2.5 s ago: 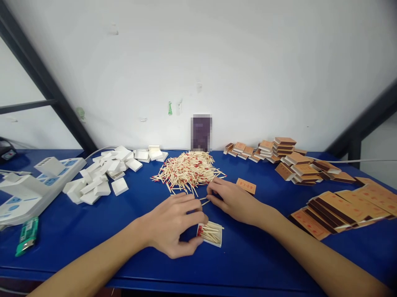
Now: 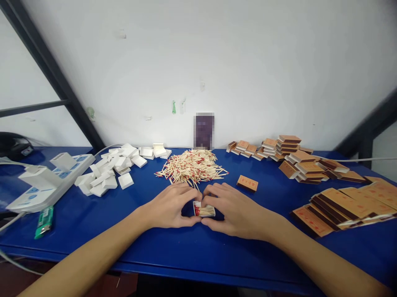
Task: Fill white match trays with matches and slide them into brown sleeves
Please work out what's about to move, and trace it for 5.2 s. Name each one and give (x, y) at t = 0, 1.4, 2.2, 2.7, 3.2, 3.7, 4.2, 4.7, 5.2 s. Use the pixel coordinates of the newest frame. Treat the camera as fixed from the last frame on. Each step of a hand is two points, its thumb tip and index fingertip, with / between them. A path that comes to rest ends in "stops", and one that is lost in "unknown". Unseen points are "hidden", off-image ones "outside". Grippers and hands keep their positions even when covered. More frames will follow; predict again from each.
white match tray: (205, 210) (213, 223) stops
left hand: (201, 220)/(200, 206) (198, 214)/(200, 208) (193, 195)/(196, 197) (175, 185)/(179, 186) (179, 191)/(179, 193) (195, 185)/(195, 186) (188, 194)/(188, 195) (185, 178)/(194, 171) (196, 188)/(207, 184)
right hand: (206, 220)/(206, 213) (209, 196)/(205, 199) (203, 195)/(200, 197) (199, 198)/(192, 199) (204, 199)/(204, 202) (198, 189)/(196, 189) (208, 192)/(207, 198) (206, 192)/(198, 194) (199, 192)/(200, 191)

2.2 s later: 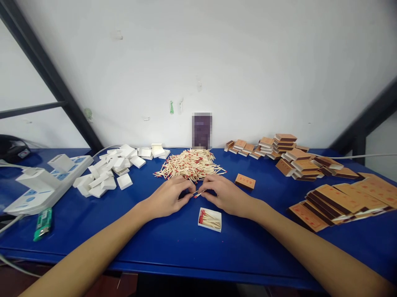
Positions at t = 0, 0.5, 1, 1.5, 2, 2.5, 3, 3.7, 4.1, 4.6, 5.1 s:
bunch of red-tipped matches: (198, 195) (195, 196) (199, 198) (200, 199) (200, 199) (200, 199) (200, 199) (200, 199) (200, 200) (200, 213) (202, 213)
left hand: (191, 194)/(194, 196) (173, 184)/(178, 185) (178, 190)/(178, 193) (193, 184)/(193, 185) (186, 193)/(187, 194) (183, 177)/(192, 170) (194, 187)/(205, 183) (176, 183)/(179, 184) (180, 183)/(183, 184) (186, 192)/(186, 195) (192, 194)/(194, 196)
right hand: (202, 194)/(198, 196) (197, 197)/(191, 198) (203, 198)/(203, 200) (196, 188)/(194, 188) (206, 191)/(206, 197) (205, 191)/(197, 193) (197, 191)/(199, 190) (202, 192)/(200, 193) (200, 200)/(202, 201) (200, 215)/(204, 215) (195, 200)/(195, 196)

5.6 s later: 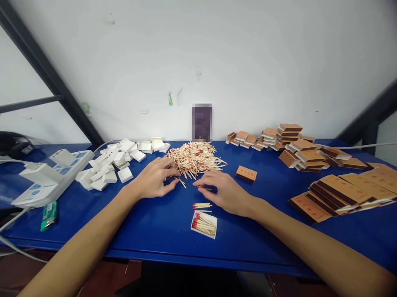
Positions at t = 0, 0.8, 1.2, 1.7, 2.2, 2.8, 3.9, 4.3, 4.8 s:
bunch of red-tipped matches: (202, 205) (202, 205) (202, 205) (202, 205) (202, 205) (202, 205) (202, 205) (202, 204) (200, 196)
few red-tipped matches: hidden (195, 189) (195, 191) (198, 192) (197, 190) (199, 184) (201, 192) (201, 195) hidden
red-tipped matchstick: hidden hidden (162, 179) (155, 180) (179, 192) (203, 196) (202, 196) hidden hidden
left hand: (178, 181)/(180, 178) (188, 184)/(187, 184) (160, 172)/(156, 172) (155, 182)/(149, 185) (178, 188)/(180, 188) (196, 192)/(194, 193) (194, 191)/(196, 192) (199, 205)/(199, 197) (196, 203)/(197, 196)
right hand: (200, 188)/(194, 187) (202, 189)/(201, 189) (203, 189)/(204, 193) (206, 191)/(205, 195) (204, 190)/(206, 193) (203, 183)/(204, 187) (200, 192)/(203, 190) (204, 211)/(200, 193) (203, 199)/(201, 195)

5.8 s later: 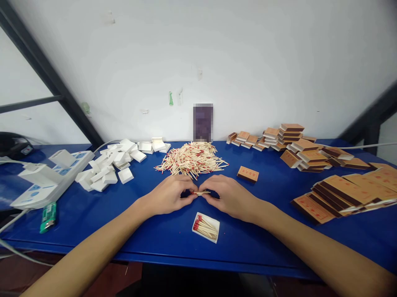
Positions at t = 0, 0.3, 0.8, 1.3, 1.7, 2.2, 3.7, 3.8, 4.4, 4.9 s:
white match tray: (206, 227) (206, 227) (206, 227) (206, 227) (204, 227) (204, 214) stops
bunch of red-tipped matches: (201, 193) (202, 193) (201, 192) (202, 198) (209, 226) (206, 211) hidden hidden hidden hidden
left hand: (197, 196)/(197, 196) (197, 196)/(199, 196) (196, 195)/(194, 195) (197, 203)/(196, 202) (199, 238)/(203, 224) (205, 228)/(200, 210) (198, 217)/(190, 208) (198, 216)/(190, 208) (198, 217)/(190, 209) (174, 172)/(172, 177)
right hand: (204, 195)/(200, 195) (204, 195)/(199, 197) (204, 195)/(200, 198) (207, 202)/(204, 204) (212, 229)/(215, 236) (207, 213)/(210, 220) (214, 209)/(211, 212) (213, 209)/(210, 212) (208, 183)/(200, 180) (194, 179)/(196, 181)

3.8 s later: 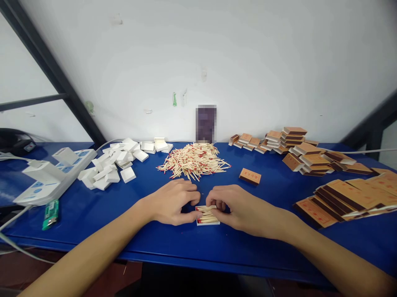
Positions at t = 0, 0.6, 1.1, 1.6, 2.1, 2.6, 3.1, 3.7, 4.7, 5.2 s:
left hand: (201, 217)/(192, 209) (200, 218)/(192, 210) (177, 173)/(174, 177) (177, 176)/(176, 177) (174, 177)/(175, 179) (188, 193)/(193, 190) (178, 179)/(188, 178) (181, 183)/(191, 184) (192, 194)/(203, 191) (184, 187)/(198, 183)
right hand: (215, 210)/(213, 214) (211, 184)/(202, 181) (197, 179)/(198, 182) (195, 180)/(197, 181) (202, 186)/(200, 191) (208, 189)/(207, 192) (208, 188)/(208, 192) (207, 187)/(208, 191) (205, 185)/(207, 188) (204, 187)/(204, 190)

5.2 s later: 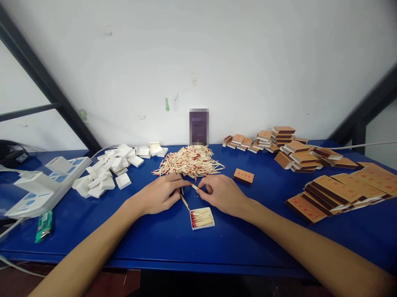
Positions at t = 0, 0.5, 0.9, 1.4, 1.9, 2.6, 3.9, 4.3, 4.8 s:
white match tray: (202, 218) (202, 218) (202, 218) (202, 218) (202, 218) (202, 217) (199, 210) (199, 205) (199, 198)
brown matchbox sleeve: (244, 177) (244, 177) (244, 177) (244, 177) (244, 177) (244, 177) (238, 177) (219, 203) (217, 196)
bunch of red-tipped matches: (195, 187) (193, 191) (193, 192) (196, 193) (195, 191) (205, 214) hidden hidden hidden
left hand: (179, 191)/(193, 186) (184, 202)/(185, 191) (193, 193)/(190, 191) (193, 195)/(190, 195) (194, 193)/(190, 195) (199, 235)/(190, 213) (196, 221)/(205, 202) (197, 213)/(202, 202) (193, 205)/(205, 197)
right hand: (199, 190)/(200, 192) (201, 192)/(202, 196) (196, 195)/(198, 199) (198, 194)/(197, 196) (200, 193)/(196, 195) (211, 215)/(208, 220) (242, 183)/(234, 171) (221, 213)/(214, 200) (220, 205)/(215, 197)

